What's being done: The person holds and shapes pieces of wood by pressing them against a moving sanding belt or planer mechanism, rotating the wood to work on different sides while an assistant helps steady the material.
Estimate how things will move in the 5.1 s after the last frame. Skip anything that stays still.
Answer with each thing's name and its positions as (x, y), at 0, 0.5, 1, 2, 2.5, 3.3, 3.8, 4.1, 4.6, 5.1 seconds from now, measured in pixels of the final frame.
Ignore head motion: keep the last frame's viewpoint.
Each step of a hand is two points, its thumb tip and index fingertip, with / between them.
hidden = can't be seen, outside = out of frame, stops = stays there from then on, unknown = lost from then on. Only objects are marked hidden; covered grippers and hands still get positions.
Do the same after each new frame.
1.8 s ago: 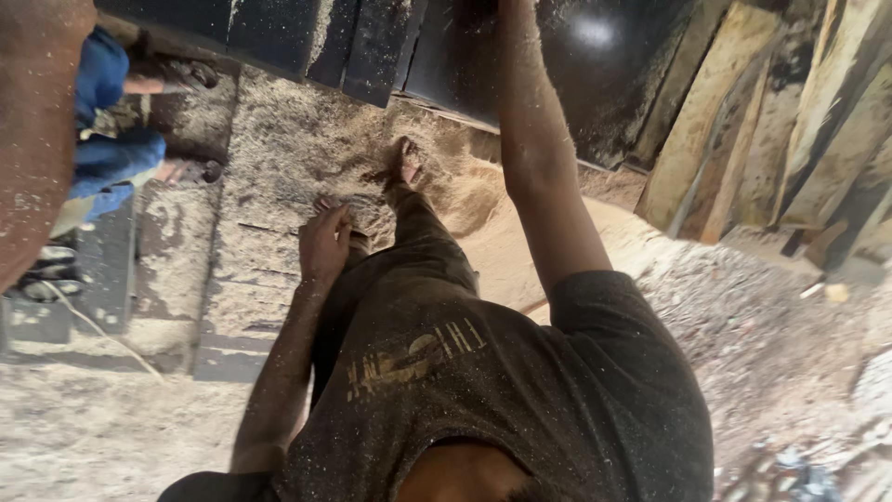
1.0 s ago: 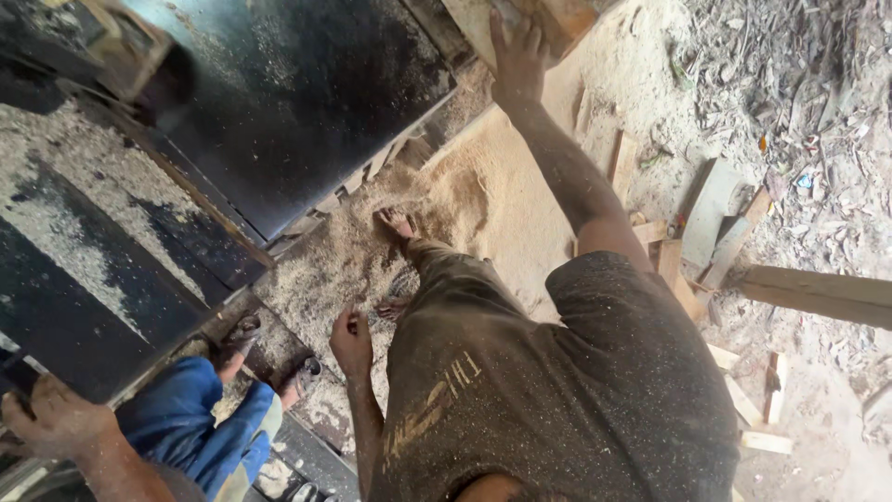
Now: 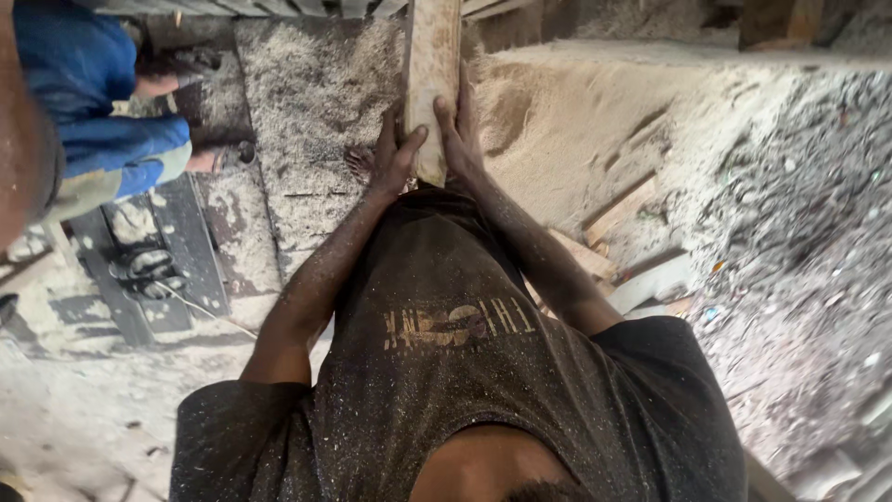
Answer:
pale wide wood plank: (433, 77) outside outside outside outside hidden hidden hidden hidden hidden
yellowish plank with dark end: hidden hidden outside outside outside (497, 30) (407, 55) (367, 36) outside outside
left hand: (423, 124)/(402, 95) (362, 7)/(323, 7) (365, 1)/(335, 9) outside outside (464, 53)/(455, 51) (398, 131)/(386, 114) (373, 86)/(356, 68) outside (385, 15)/outside
right hand: (440, 101)/(462, 63) outside outside outside unknown

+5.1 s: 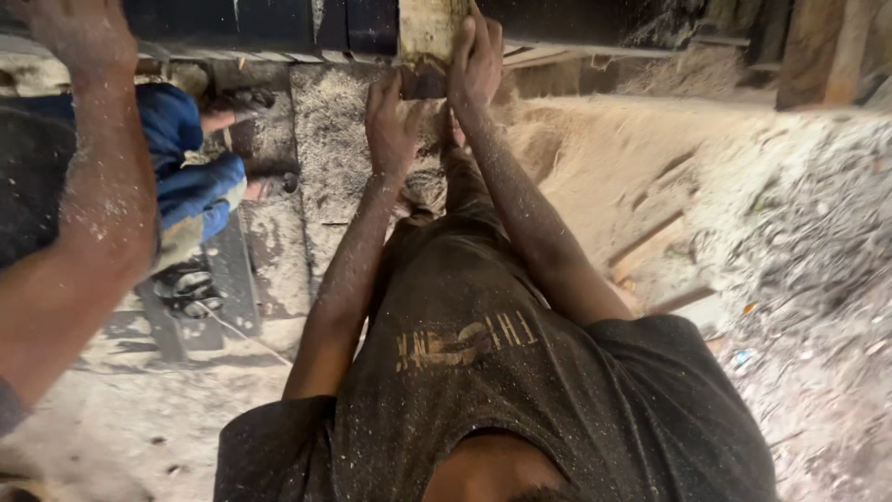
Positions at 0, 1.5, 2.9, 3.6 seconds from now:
yellowish plank with dark end: (429, 39) outside hidden hidden
narrow pale wood plank: hidden hidden (430, 65) (431, 44)
left hand: (428, 94)/(399, 70) (472, 111)/(467, 97) (424, 110)/(422, 99) (431, 59)/(402, 54)
right hand: (462, 28)/(474, 4) outside (406, 52)/(453, 7) unknown

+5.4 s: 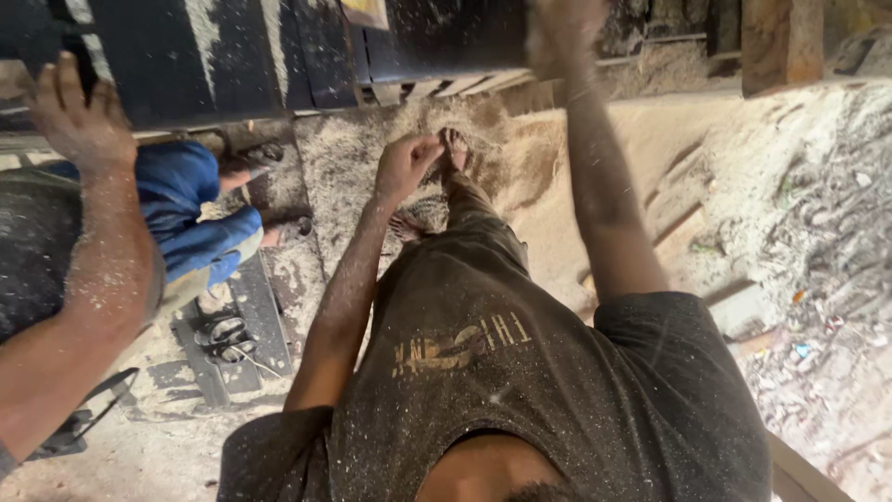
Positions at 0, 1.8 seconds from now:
rough tan wood piece: (546, 42) (366, 85)
left hand: (438, 147)/(434, 139) (355, 113)/(334, 104)
right hand: (517, 12)/outside (358, 72)/(377, 43)

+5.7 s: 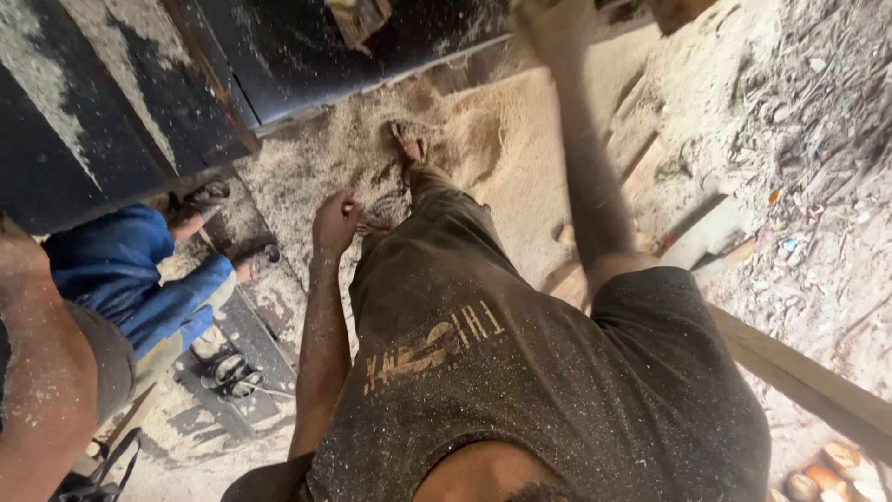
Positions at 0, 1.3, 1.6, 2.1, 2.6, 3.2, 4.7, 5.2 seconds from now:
curved reddish wood piece: (537, 25) (354, 119) (334, 122) (323, 121) (327, 122) (330, 111) (329, 76) (313, 57)
left hand: (360, 203)/(353, 188) (380, 202)/(354, 175) (345, 182)/(331, 163) (328, 180)/(321, 161) (329, 173)/(322, 156) (328, 140)/(315, 123) (345, 104)/(315, 82) (326, 68)/(294, 47)
right hand: (506, 18)/outside (335, 137)/(379, 117) (335, 143)/(358, 103) (328, 144)/(337, 107) (327, 128)/(347, 88) (332, 103)/(313, 83) (342, 50)/(346, 38) unknown

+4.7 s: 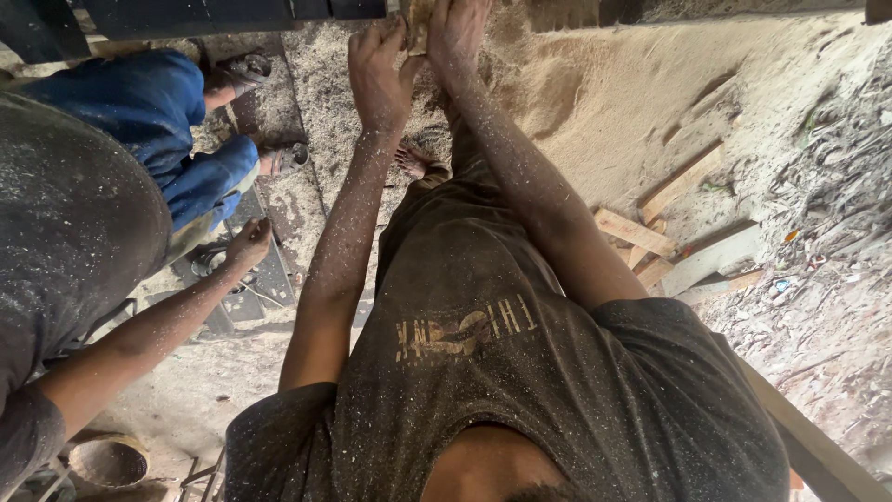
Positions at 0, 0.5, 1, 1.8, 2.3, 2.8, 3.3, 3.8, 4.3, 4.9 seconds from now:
curved reddish wood piece: (415, 21) outside outside hidden hidden hidden hidden hidden hidden hidden
narrow yellow bark-edged wood piece: hidden hidden outside outside outside outside outside (389, 55) (416, 81) (389, 53)
left hand: (425, 59)/(399, 25) (417, 14)/outside (398, 157)/(392, 137) (360, 200)/(351, 185) (351, 209)/(344, 198) (340, 215)/(336, 204) (318, 193)/(312, 178) (385, 124)/(377, 102) (406, 189)/(397, 165) (391, 117)/(394, 107)

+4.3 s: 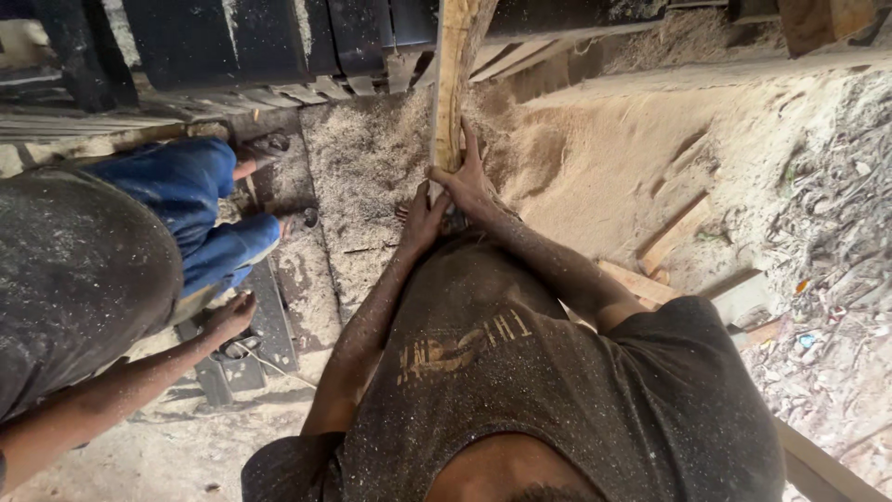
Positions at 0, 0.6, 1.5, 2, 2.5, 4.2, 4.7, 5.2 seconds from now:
narrow yellow bark-edged wood piece: (453, 91) (430, 68) (412, 92) (390, 85) (390, 66) hidden hidden hidden
brown rough wood piece: hidden hidden hidden hidden hidden (619, 6) (623, 1) (461, 101)
left hand: (447, 185)/(433, 174) (434, 119)/(431, 121) (420, 159)/(416, 153) (388, 126)/(375, 112) (397, 102)/(380, 90) unknown
right hand: (428, 169)/(469, 115) (412, 96)/(452, 26) (396, 142)/(427, 74) (376, 101)/(400, 35) (396, 67)/(409, 34) (409, 7)/(419, 5) (482, 6)/outside (469, 119)/(497, 85)

